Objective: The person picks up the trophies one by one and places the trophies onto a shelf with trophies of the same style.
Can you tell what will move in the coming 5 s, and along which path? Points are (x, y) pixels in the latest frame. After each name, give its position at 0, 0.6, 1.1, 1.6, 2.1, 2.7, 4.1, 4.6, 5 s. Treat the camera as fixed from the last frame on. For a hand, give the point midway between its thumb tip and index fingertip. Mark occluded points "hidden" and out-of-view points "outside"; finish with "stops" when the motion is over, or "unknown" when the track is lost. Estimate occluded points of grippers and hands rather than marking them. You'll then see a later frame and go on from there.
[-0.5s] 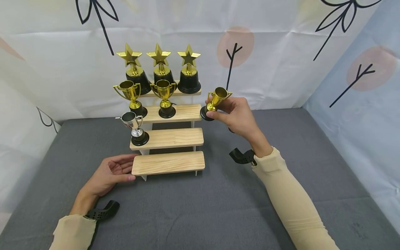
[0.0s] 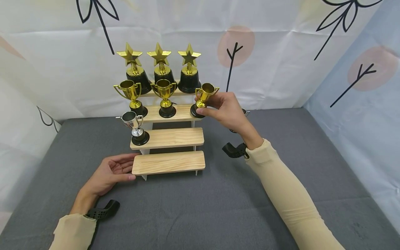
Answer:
gold cup trophy: (202, 101) (197, 99) (194, 99) stops
right hand: (196, 106) (190, 105) (189, 106) (189, 105) (189, 105) (188, 106) (209, 111) (222, 116) (227, 118)

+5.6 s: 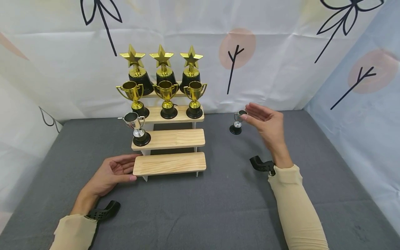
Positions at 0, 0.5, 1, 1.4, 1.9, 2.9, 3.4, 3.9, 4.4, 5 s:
right hand: (246, 110) (254, 109) (251, 114) (246, 120) (239, 124) (238, 123) (237, 124) stops

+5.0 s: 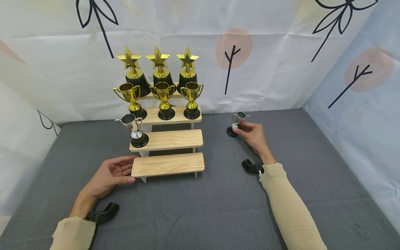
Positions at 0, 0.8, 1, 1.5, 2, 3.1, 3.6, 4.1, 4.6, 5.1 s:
silver cup trophy: (236, 124) (230, 120) (228, 119) (225, 119) (218, 123) (196, 128) (180, 127) (171, 127) (167, 128) (167, 128)
right hand: (234, 126) (227, 124) (226, 124) (222, 124) (215, 127) (193, 133) (178, 132) (169, 132) (165, 132) (165, 132)

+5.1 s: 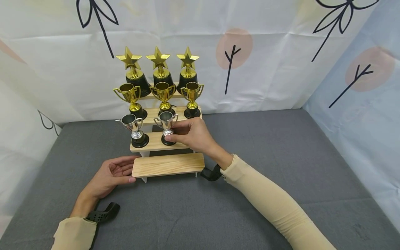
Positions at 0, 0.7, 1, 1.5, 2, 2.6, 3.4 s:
right hand: (165, 133) (166, 133) (173, 133) (196, 134) (219, 135) (239, 138) (258, 136)

